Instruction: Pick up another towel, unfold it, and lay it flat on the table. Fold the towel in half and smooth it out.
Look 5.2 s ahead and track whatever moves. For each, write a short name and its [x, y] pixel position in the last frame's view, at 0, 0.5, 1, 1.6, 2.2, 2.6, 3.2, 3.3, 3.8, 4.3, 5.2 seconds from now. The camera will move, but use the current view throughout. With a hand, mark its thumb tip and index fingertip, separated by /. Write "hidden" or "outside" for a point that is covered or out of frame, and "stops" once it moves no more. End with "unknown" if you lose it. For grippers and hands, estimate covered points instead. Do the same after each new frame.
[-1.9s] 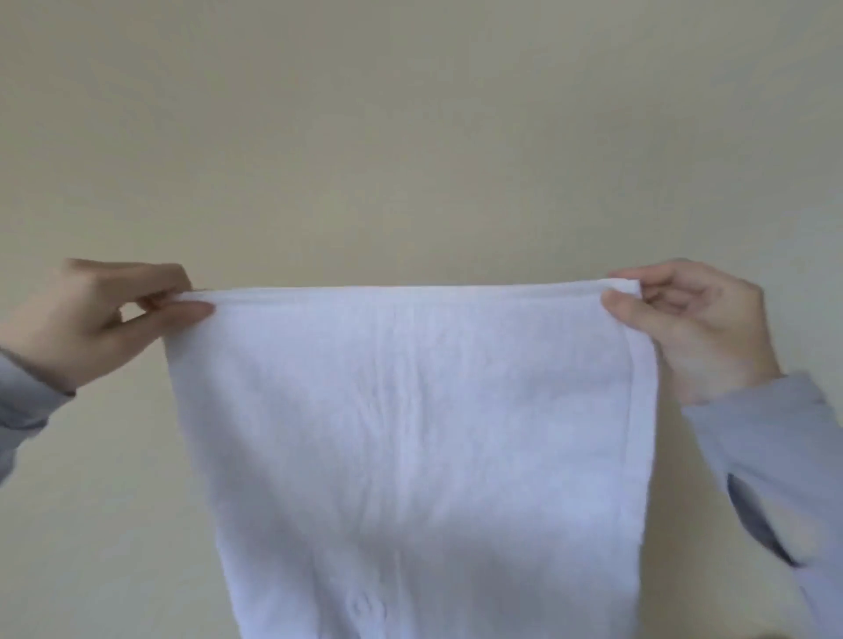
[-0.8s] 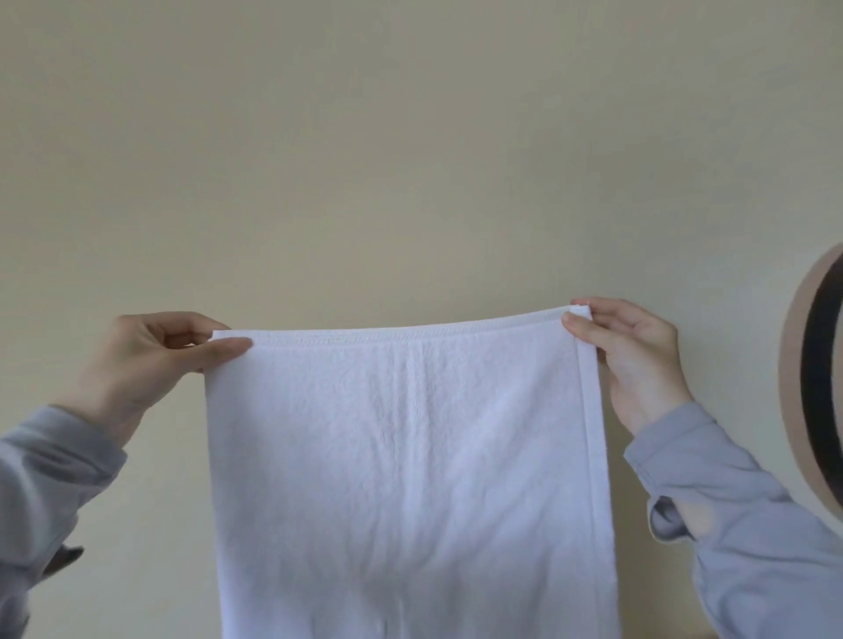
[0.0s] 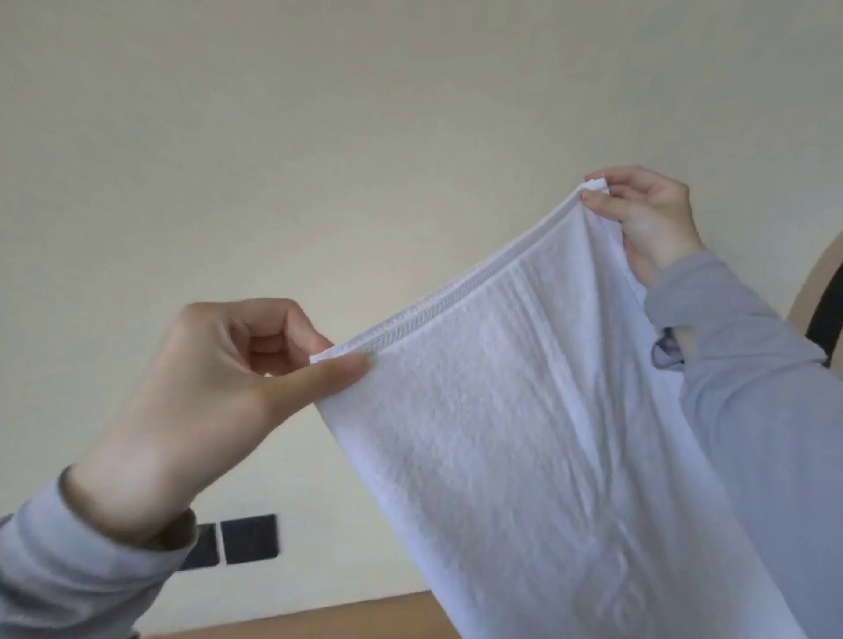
white towel with embossed hotel logo: [566, 487] outside outside outside outside outside outside outside outside outside outside
left hand: [370, 363]/[334, 373] outside outside outside outside outside outside outside outside outside outside
right hand: [578, 203]/[587, 184] [240, 611]/[238, 598] outside outside outside outside outside outside outside outside outside

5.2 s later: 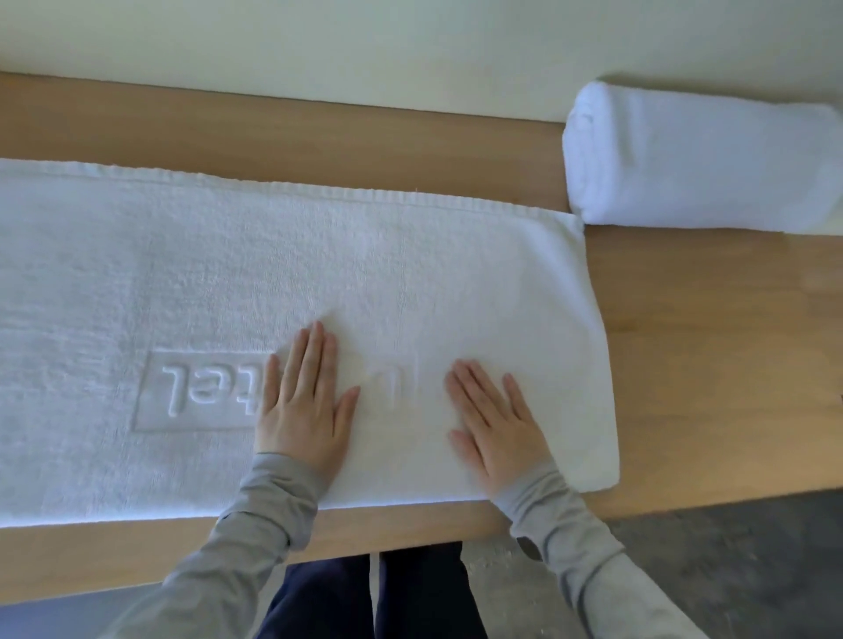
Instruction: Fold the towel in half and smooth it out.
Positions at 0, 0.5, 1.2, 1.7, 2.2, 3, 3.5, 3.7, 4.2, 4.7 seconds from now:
white towel with embossed hotel logo: [250, 343] [307, 339] [329, 328] [316, 343] [375, 356] [387, 345] [149, 342] outside [28, 355] [21, 347]
left hand: [351, 383]/[322, 336] [476, 353]/[445, 312] [478, 354]/[442, 315] [478, 369]/[431, 338] [550, 441]/[498, 481] [616, 496]/[542, 475] outside outside outside outside
right hand: [454, 425]/[455, 376] [463, 340]/[451, 296] [531, 241]/[521, 210] [515, 219]/[513, 197] [542, 234]/[523, 193] [545, 118]/[525, 70] outside outside outside outside

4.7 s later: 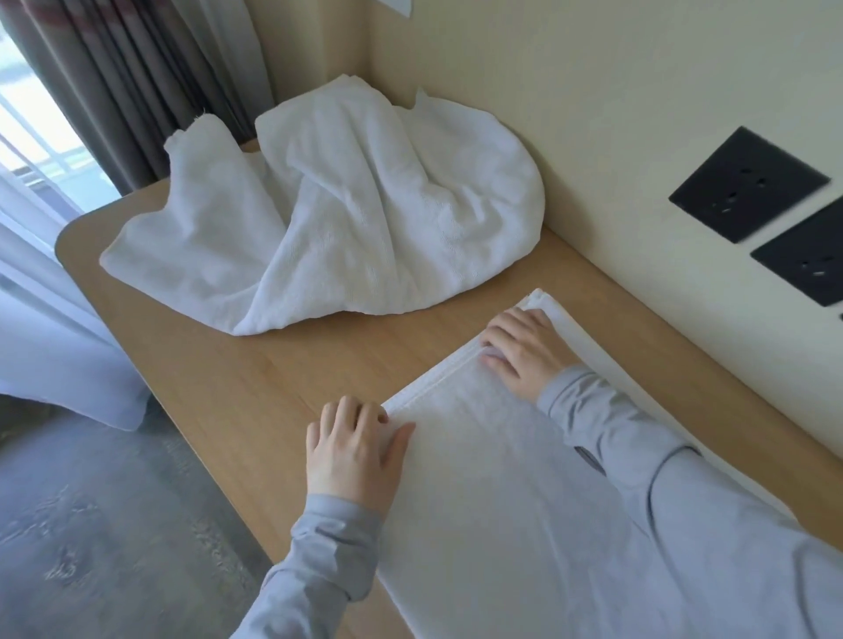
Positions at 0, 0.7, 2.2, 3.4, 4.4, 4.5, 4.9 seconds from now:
white towel with embossed hotel logo: [533, 501] [513, 494] [548, 509] [541, 525] [677, 582] [672, 580] [649, 603]
left hand: [407, 423]/[380, 432] [391, 416]/[352, 427] [525, 576]/[471, 507] [449, 586]/[386, 604] [602, 492]/[548, 421] [573, 502]/[513, 445] [517, 507]/[490, 477]
right hand: [487, 352]/[493, 351] [472, 309]/[500, 322] [534, 507]/[515, 449] [620, 392]/[627, 376] outside outside outside

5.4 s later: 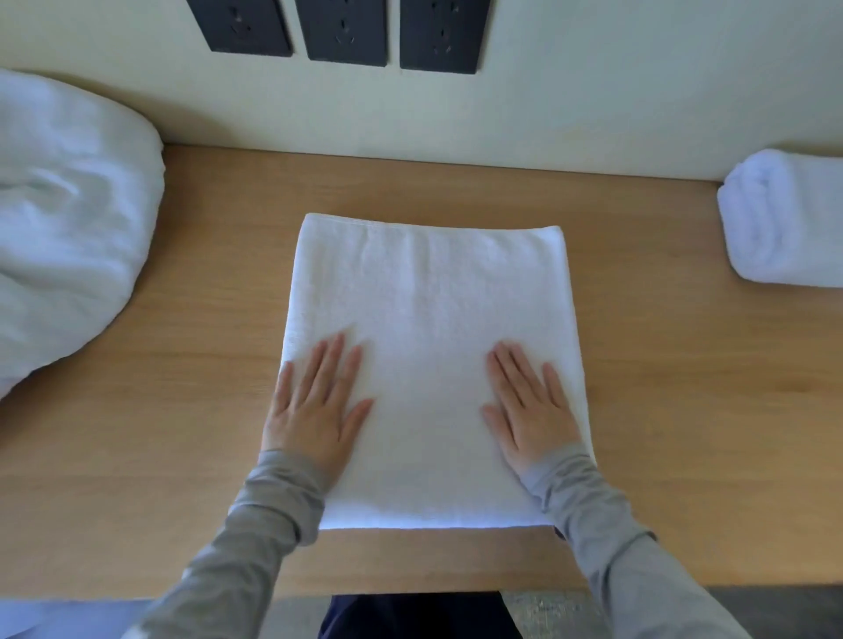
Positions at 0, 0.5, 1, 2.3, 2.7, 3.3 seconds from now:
white towel with embossed hotel logo: [432, 373] [432, 375] [443, 363] [436, 285] stops
left hand: [368, 395]/[353, 349] [332, 545]/[334, 437] [289, 440]/[289, 408] [346, 197]/[306, 158] [440, 270]/[425, 227] [360, 262]/[334, 207]
right hand: [488, 403]/[493, 353] [528, 547]/[523, 442] [590, 422]/[599, 404] [563, 223]/[577, 224] [458, 262]/[465, 224] [512, 270]/[530, 232]

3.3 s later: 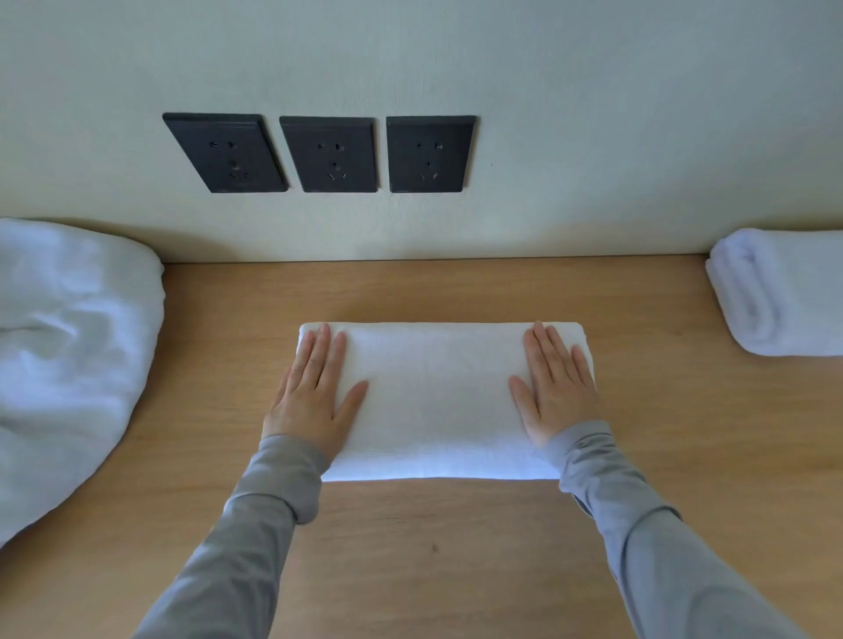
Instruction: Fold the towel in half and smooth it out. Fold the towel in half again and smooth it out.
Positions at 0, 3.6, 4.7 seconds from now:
white towel with embossed hotel logo: [441, 399] outside outside
left hand: [363, 381]/[334, 326] outside outside/[841, 215]
right hand: [517, 375]/[530, 329] outside outside

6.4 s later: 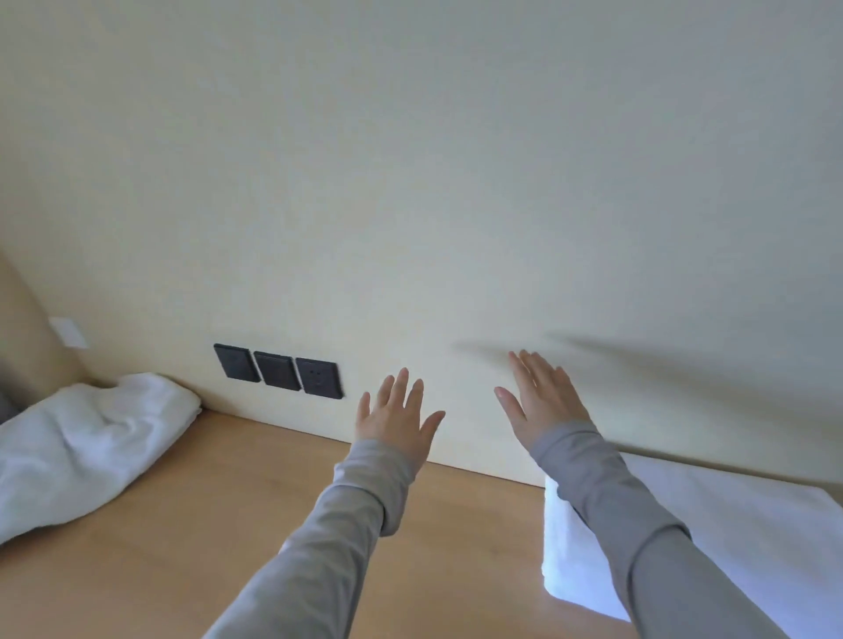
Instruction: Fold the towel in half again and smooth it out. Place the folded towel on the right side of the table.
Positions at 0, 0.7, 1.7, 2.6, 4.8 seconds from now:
crumpled white towel: [86, 448] [86, 448] hidden hidden [338, 605]
left hand: [437, 405]/[418, 371] outside unknown
right hand: [500, 384]/[512, 349] outside unknown

